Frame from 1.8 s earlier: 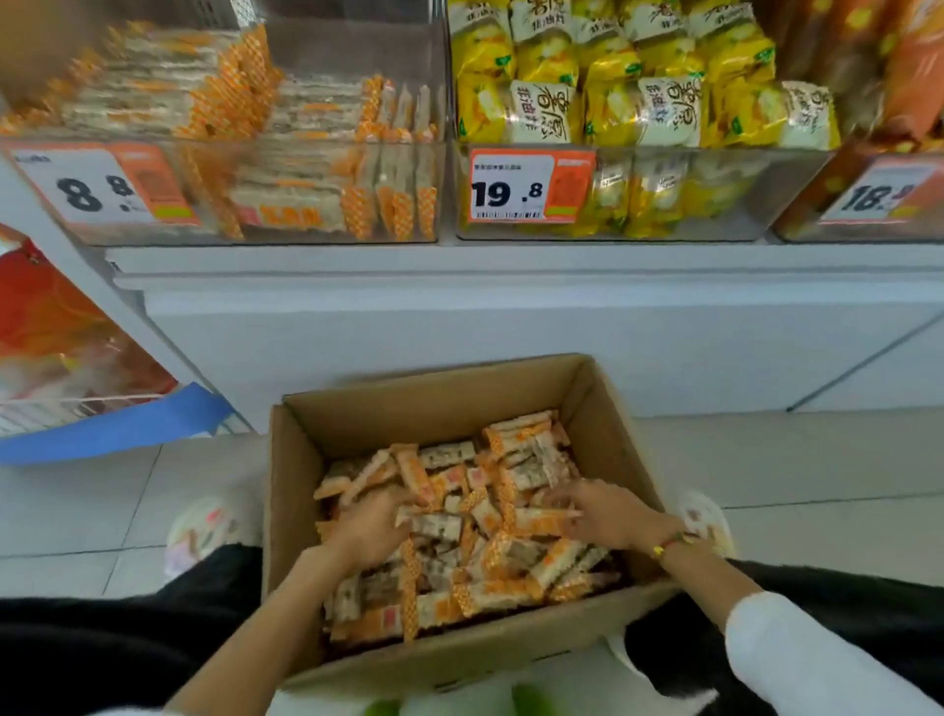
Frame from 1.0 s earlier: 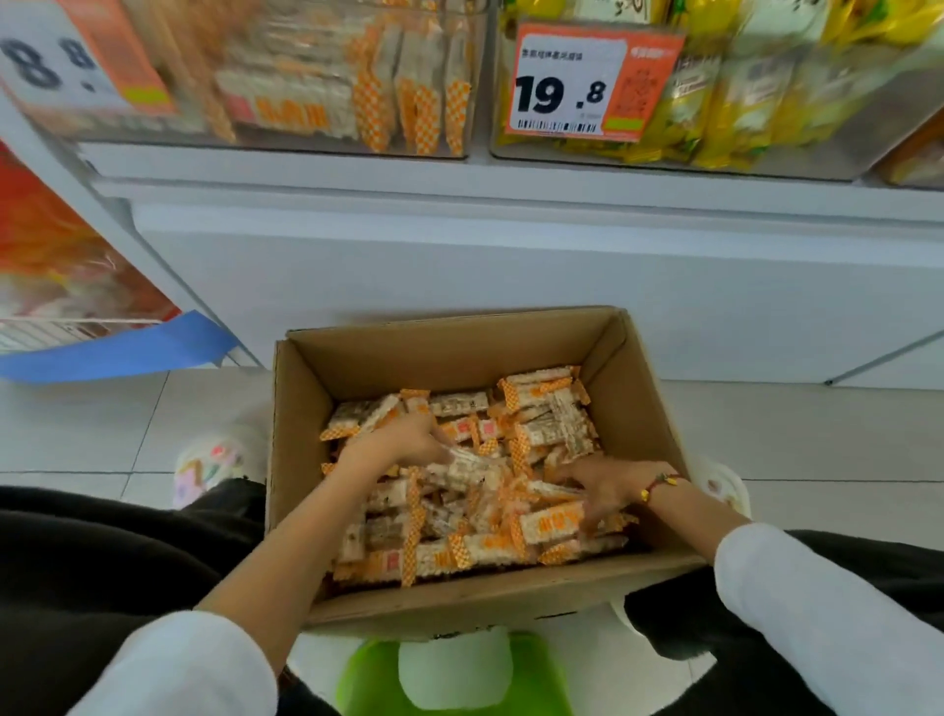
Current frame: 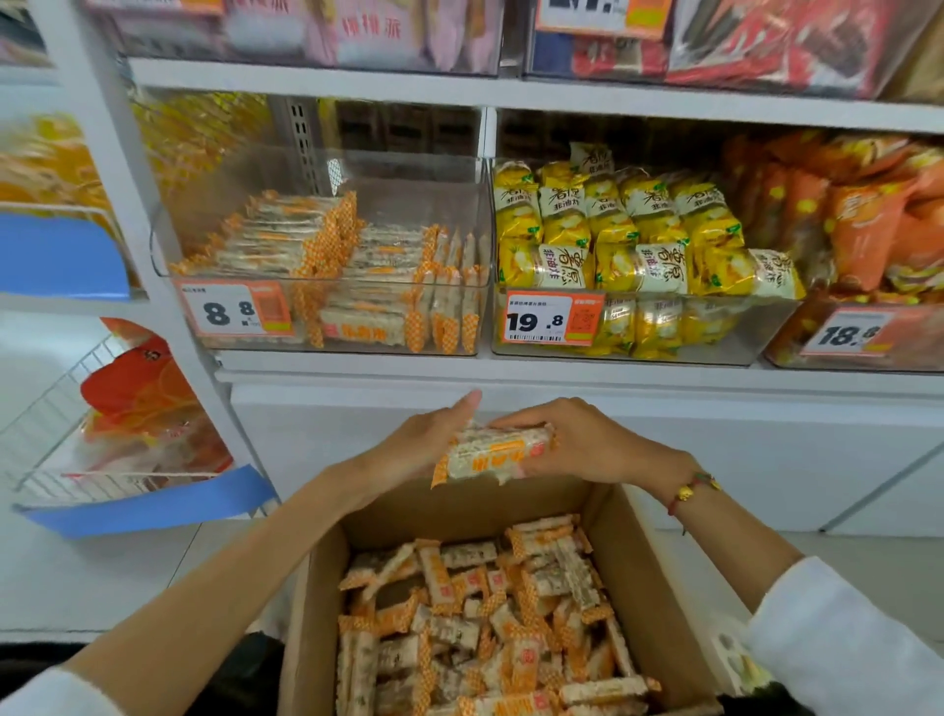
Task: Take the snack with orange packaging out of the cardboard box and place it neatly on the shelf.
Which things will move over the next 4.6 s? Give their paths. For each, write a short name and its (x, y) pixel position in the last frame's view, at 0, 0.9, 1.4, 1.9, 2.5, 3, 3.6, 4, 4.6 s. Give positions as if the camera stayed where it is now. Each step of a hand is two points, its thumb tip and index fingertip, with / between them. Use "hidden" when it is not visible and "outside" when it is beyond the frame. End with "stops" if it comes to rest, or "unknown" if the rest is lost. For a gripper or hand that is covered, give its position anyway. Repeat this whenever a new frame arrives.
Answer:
bunch of orange-and-white snack packets: (491, 453) (401, 211) (406, 224) (407, 231) (403, 227) (398, 222) (396, 213) stops
left hand: (485, 398)/(488, 411) (274, 175)/(282, 173) unknown
right hand: (506, 468)/(483, 422) (376, 213)/(386, 176) (391, 226)/(389, 192) (405, 235)/(385, 192) (402, 235)/(385, 191) (381, 218)/(364, 196) (519, 492)/(501, 484) (550, 591)/(540, 558) (544, 599)/(539, 559)

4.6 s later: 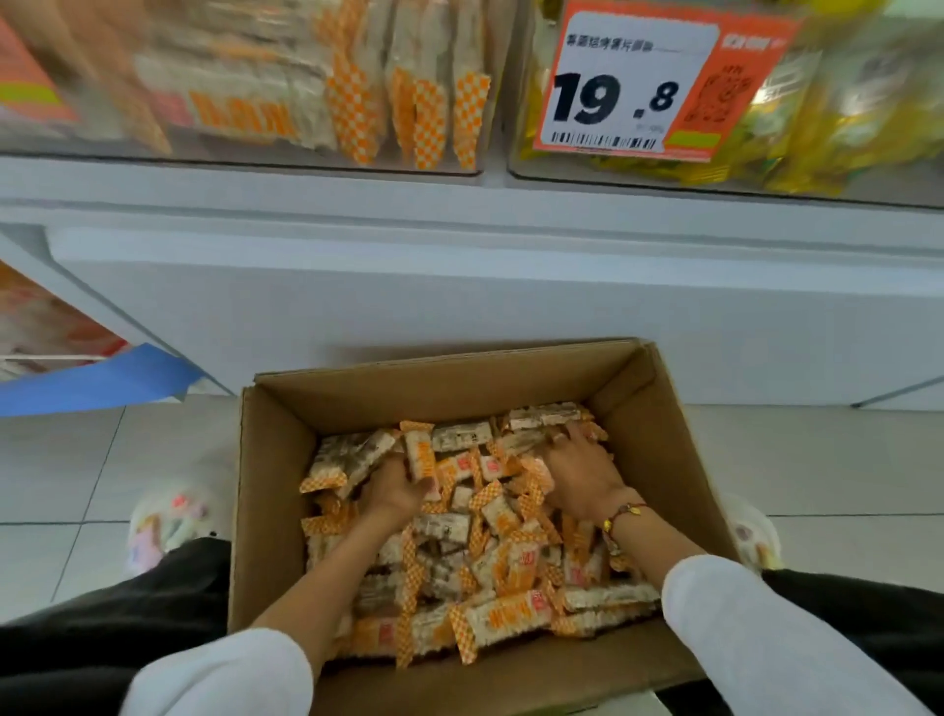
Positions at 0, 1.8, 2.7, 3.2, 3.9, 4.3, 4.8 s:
left hand: (432, 477)/(416, 466) outside outside outside outside outside outside

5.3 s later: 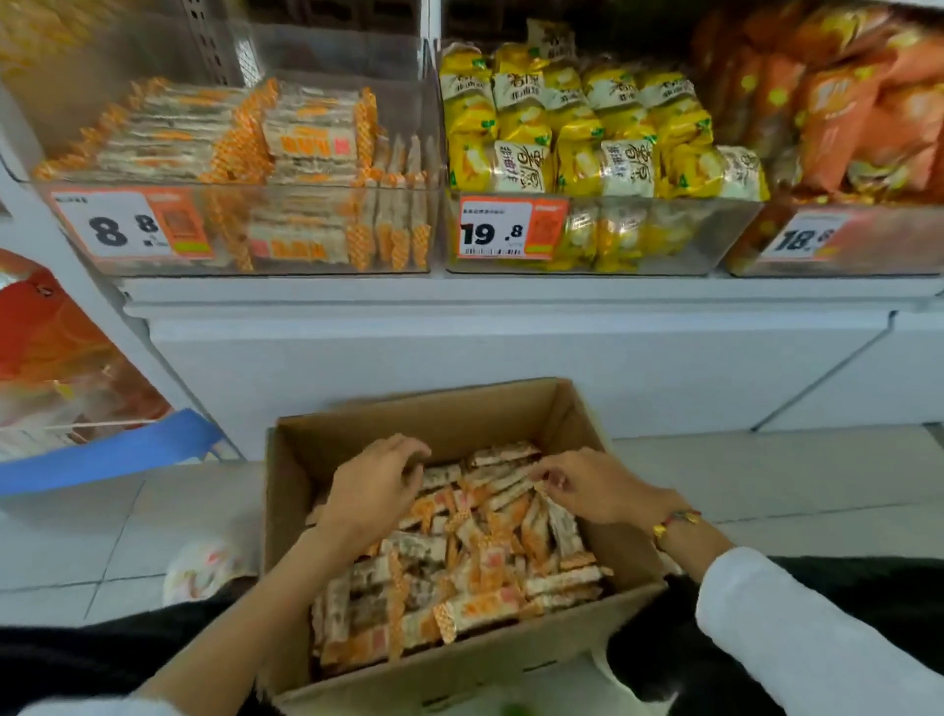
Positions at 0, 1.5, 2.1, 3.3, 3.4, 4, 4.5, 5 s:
bunch of orange-and-white snack packets: hidden (465, 456) (412, 345) (352, 266) (356, 256) (319, 204) (251, 92) (303, 152)
left hand: (424, 458)/(433, 448) (427, 439)/(430, 451) (399, 258)/(401, 290) (308, 253)/(335, 240) (314, 251)/(340, 237) (203, 96)/(298, 154) (232, 70)/(205, 16) (186, 141)/(198, 123)
right hand: (538, 477)/(524, 475) (480, 473)/(488, 444) (396, 307)/(400, 289) (384, 249)/(350, 232) (355, 251)/(358, 224) (334, 245)/(288, 147) (252, 138)/(241, 71) (313, 181)/(288, 110)

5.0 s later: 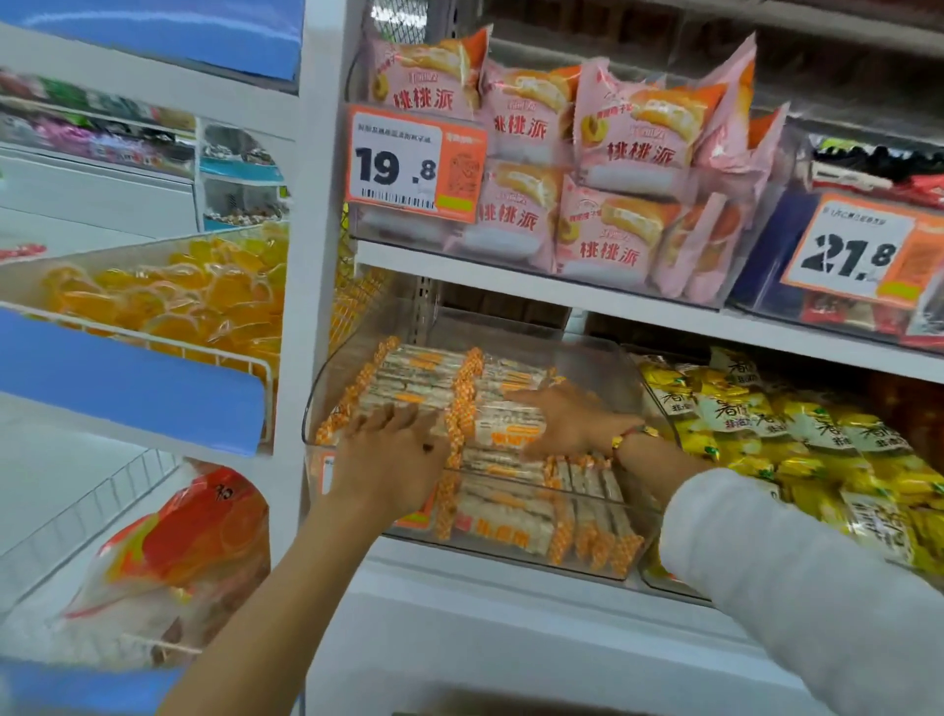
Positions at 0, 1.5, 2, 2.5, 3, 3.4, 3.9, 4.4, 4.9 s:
bunch of orange-and-white snack packets: (509, 425) (508, 439) (509, 434) (513, 436) (509, 437) (510, 440) (506, 439) (515, 442) (519, 443)
left hand: (441, 423)/(441, 398) (440, 431)/(440, 401) (442, 429)/(440, 400) (444, 429)/(441, 405) (441, 428)/(441, 404) (440, 429)/(442, 402) (438, 427)/(440, 402) (442, 426)/(440, 404) (570, 534)/(560, 519)
right hand: (515, 454)/(502, 387) (540, 431)/(514, 413) (501, 437)/(492, 394) (519, 447)/(476, 385) (534, 442)/(529, 412) (538, 461)/(530, 418) (536, 433)/(530, 426) (558, 442)/(547, 418) (643, 639)/(610, 578)

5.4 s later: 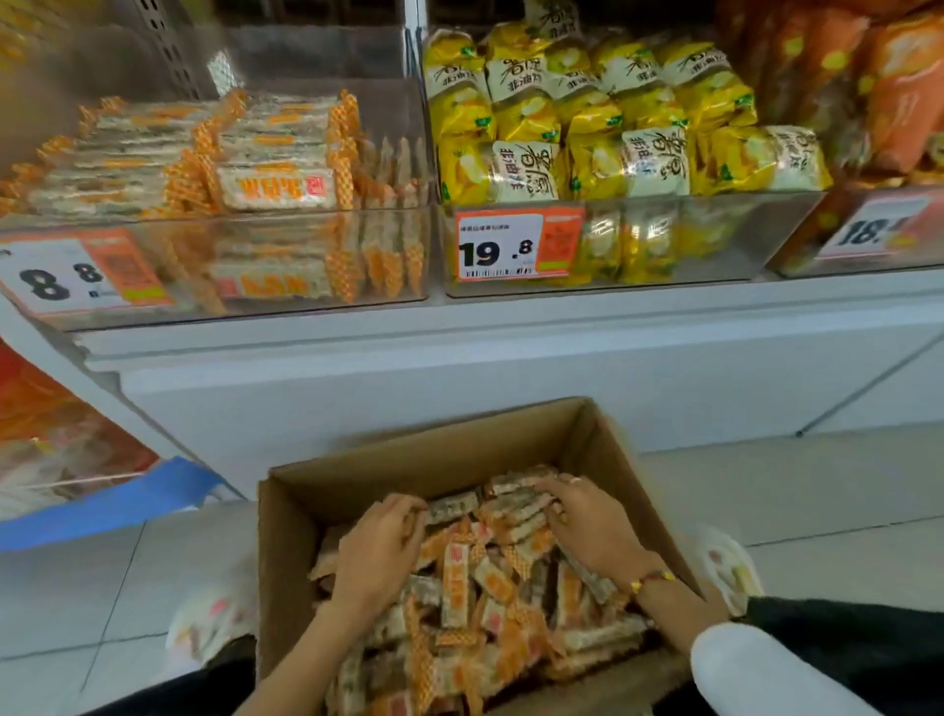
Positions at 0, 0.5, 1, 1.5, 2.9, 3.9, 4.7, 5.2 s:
bunch of orange-and-white snack packets: hidden (485, 548) (470, 547) (487, 500) (280, 98) (287, 166) (294, 183) (298, 180)
left hand: (424, 507)/(431, 498) (469, 567)/(446, 532) (451, 562)/(420, 534) (474, 510)/(452, 501) (265, 181)/(233, 28) (242, 186)/(264, 123) (209, 179)/(256, 138) (236, 168)/(278, 145)
right hand: (547, 503)/(525, 481) (540, 543)/(516, 500) (522, 557)/(520, 514) (521, 499)/(532, 483) (329, 85)/outside (303, 167)/(304, 115) (325, 211)/(310, 167) (330, 217)/(309, 175)

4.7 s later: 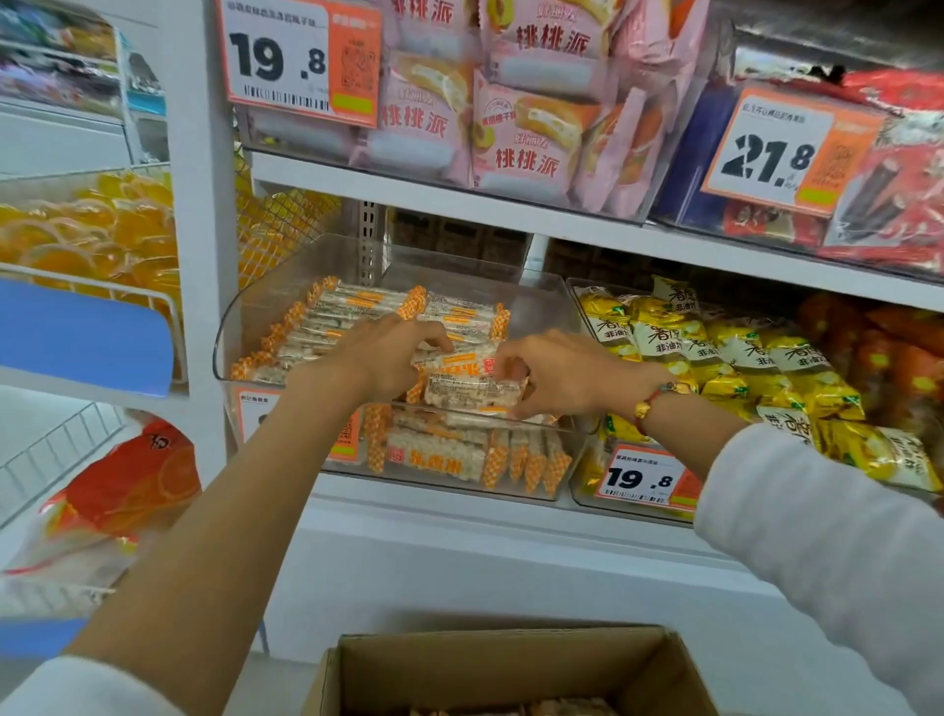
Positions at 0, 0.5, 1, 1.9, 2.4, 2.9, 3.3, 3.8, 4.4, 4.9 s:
bunch of orange-and-white snack packets: (466, 376) (472, 377) (473, 378) (463, 384) (462, 384) (459, 399) (451, 399) (451, 399) (451, 399) hidden
single orange-and-white snack packet: hidden hidden hidden hidden hidden hidden hidden hidden outside (515, 406)
left hand: (410, 364)/(453, 342) (439, 365)/(467, 350) (440, 384)/(471, 362) (443, 401)/(466, 370) (439, 394)/(450, 367) (427, 380)/(441, 370) (495, 518)/(500, 508) outside outside (485, 359)/(480, 345)
right hand: (498, 411)/(490, 372) (505, 419)/(486, 378) (511, 409)/(499, 402) (468, 398)/(471, 365) (479, 395)/(468, 370) (516, 407)/(494, 392) (568, 571)/(545, 559) outside outside (532, 422)/(522, 371)

